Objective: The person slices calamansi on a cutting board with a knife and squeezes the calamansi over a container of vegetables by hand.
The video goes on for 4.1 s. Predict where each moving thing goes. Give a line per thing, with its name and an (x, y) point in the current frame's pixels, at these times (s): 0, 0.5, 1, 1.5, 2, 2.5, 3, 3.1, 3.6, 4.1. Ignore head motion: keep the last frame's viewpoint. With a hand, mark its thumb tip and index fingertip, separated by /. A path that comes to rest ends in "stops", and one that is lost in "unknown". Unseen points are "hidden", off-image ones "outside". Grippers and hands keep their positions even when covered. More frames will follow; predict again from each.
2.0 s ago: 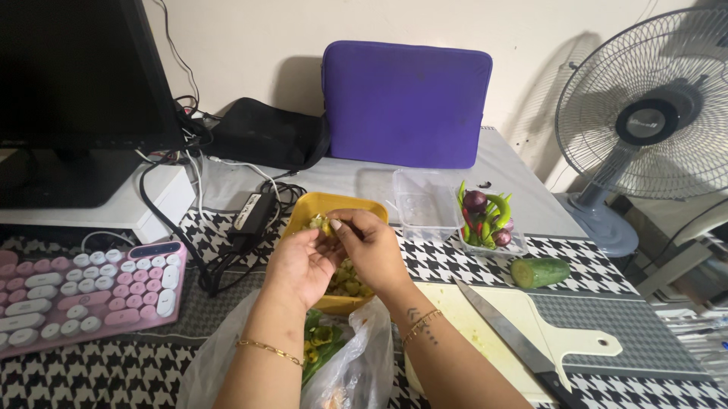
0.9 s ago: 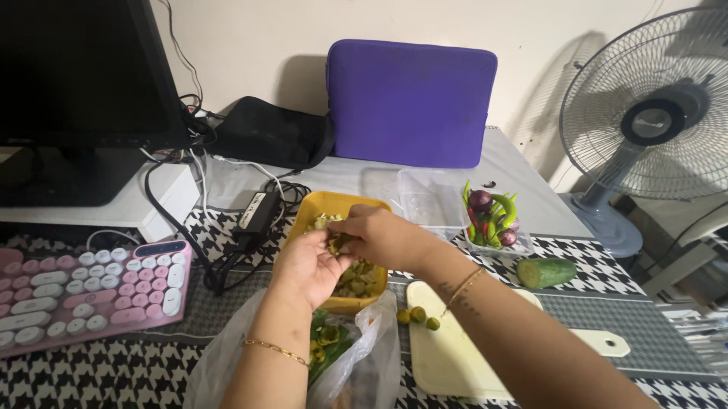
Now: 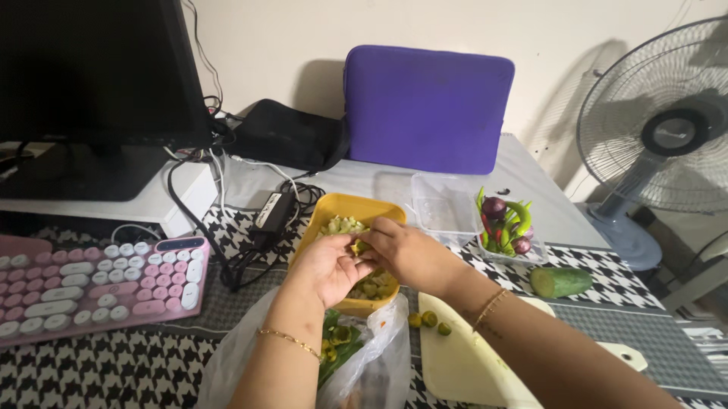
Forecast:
right hand: (372, 264)/(356, 234) (365, 252)/(362, 240) (356, 251)/(361, 229) (356, 250)/(360, 240) (360, 249)/(362, 240) (358, 250)/(358, 246) (359, 256)/(357, 249) (361, 254)/(357, 246) (364, 248)/(354, 234) (356, 254)/(355, 236)

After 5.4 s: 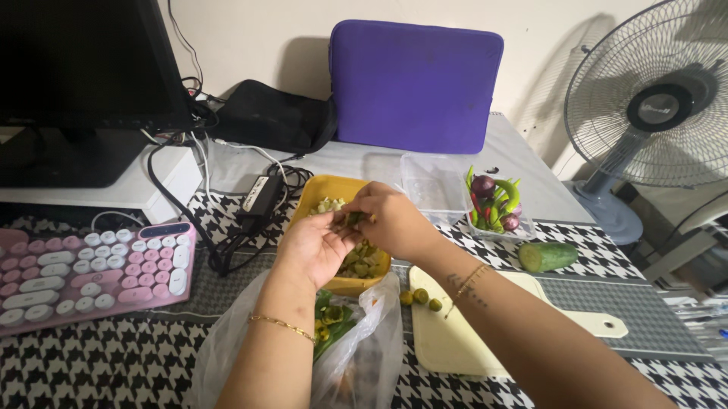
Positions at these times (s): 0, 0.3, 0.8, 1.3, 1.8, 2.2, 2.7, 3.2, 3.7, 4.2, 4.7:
green-yellow calamansi: (354, 218) (353, 218) (348, 217) (343, 211) hidden hidden hidden hidden (351, 204) (351, 197) (348, 204)
right hand: (361, 227)/(347, 209) (353, 224)/(345, 204) (357, 227)/(358, 217) (352, 218)/(345, 203) (348, 218)/(354, 214) (347, 225)/(351, 218) (347, 228)/(347, 218) (350, 216)/(361, 216) (356, 216)/(352, 198) (351, 208)/(372, 211) (351, 217)/(362, 213)

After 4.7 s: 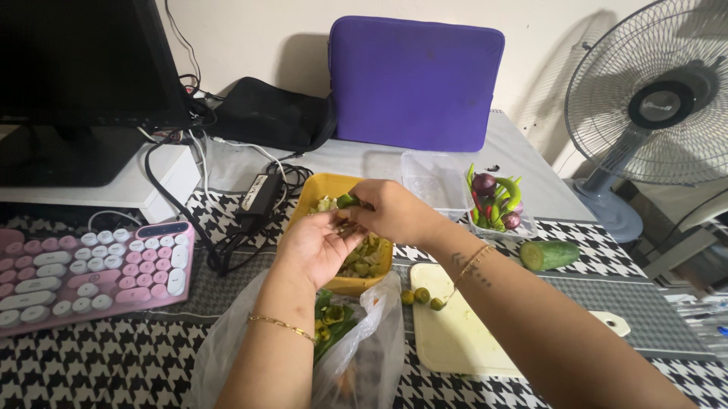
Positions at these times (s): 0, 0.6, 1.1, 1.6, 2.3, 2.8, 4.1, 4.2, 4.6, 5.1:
green-yellow calamansi: (347, 201) (349, 192) (352, 194) (347, 215) (329, 211) (330, 232) hidden hidden (284, 368) hidden
small green calamansi: (422, 295) (422, 295) (422, 295) (422, 295) (422, 295) (422, 295) (422, 295) (424, 294) (395, 258) (358, 210)
left hand: (333, 209)/(349, 202) (333, 210)/(345, 206) (335, 209)/(345, 206) (327, 211)/(342, 206) (317, 197)/(336, 193) (322, 209)/(338, 209) (325, 327)/(320, 331) (327, 314)/(335, 314) (335, 279)/(338, 282) (334, 204)/(356, 203)
right hand: (350, 215)/(361, 211) (350, 205)/(366, 203) (350, 208)/(360, 200) (356, 222)/(347, 205) (408, 218)/(396, 206) (393, 247)/(380, 235) (436, 316)/(422, 295) (432, 314)/(420, 296) (422, 268)/(428, 259) (362, 223)/(354, 203)

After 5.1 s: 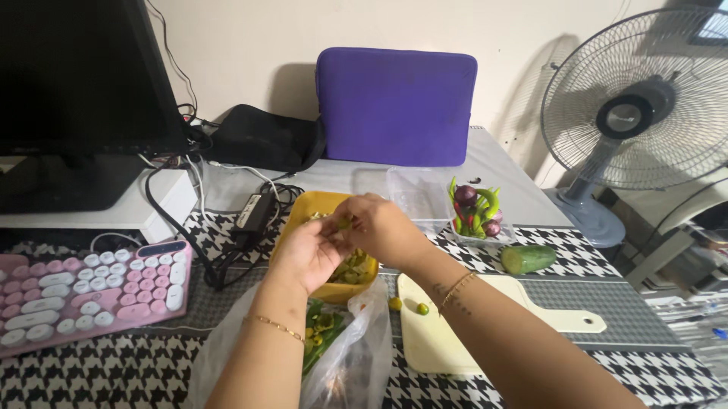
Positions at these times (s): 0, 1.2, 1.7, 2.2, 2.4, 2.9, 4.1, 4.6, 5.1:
small green calamansi: (344, 224) (346, 218) (340, 211) (333, 218) (332, 217) (332, 217) (334, 212) (337, 218) (337, 222)
left hand: (322, 220)/(342, 218) (313, 214)/(336, 214) (314, 221)/(322, 227) (315, 219)/(327, 218) (314, 220)/(323, 220) (316, 219)/(319, 225) (316, 217)/(330, 213) (311, 214)/(327, 214) (312, 216)/(338, 211)
right hand: (347, 235)/(338, 217) (347, 233)/(343, 213) (339, 220)/(337, 207) (330, 226)/(331, 216) (328, 224)/(331, 217) (323, 223)/(335, 220) (326, 213)/(322, 214) (336, 221)/(328, 214) (338, 233)/(326, 221)

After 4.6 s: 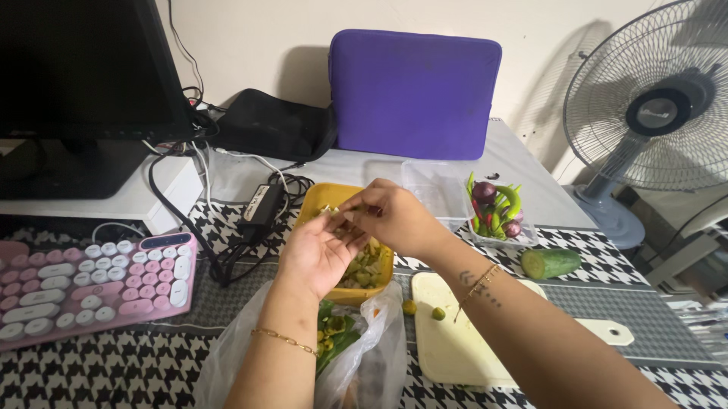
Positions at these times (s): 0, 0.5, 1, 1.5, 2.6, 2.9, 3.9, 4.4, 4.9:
right hand: (354, 216)/(346, 209) (356, 229)/(344, 216) (343, 227)/(346, 220) (351, 219)/(358, 220) (345, 224)/(342, 214) (353, 233)/(341, 209) (346, 229)/(351, 225) stops

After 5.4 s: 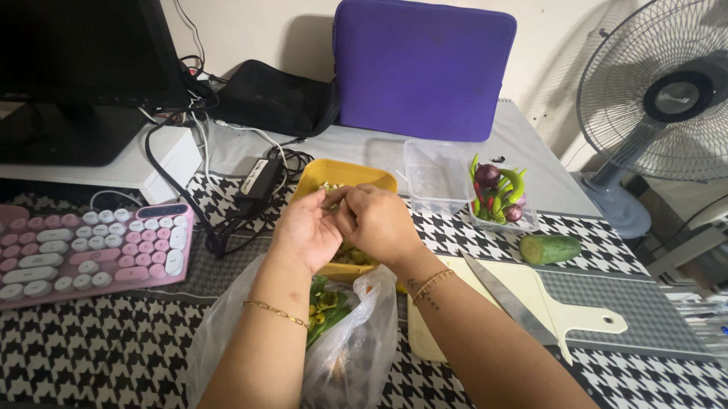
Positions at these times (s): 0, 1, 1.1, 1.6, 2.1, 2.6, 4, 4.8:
small green calamansi: hidden hidden hidden (362, 189) (362, 195) (366, 193) (370, 207) (363, 205)
right hand: (342, 209)/(351, 208) (342, 209)/(352, 210) (343, 205)/(351, 205) (359, 195)/(353, 182) (367, 204)/(347, 189) (366, 205)/(361, 185) (376, 220)/(364, 200) (365, 216)/(357, 200)

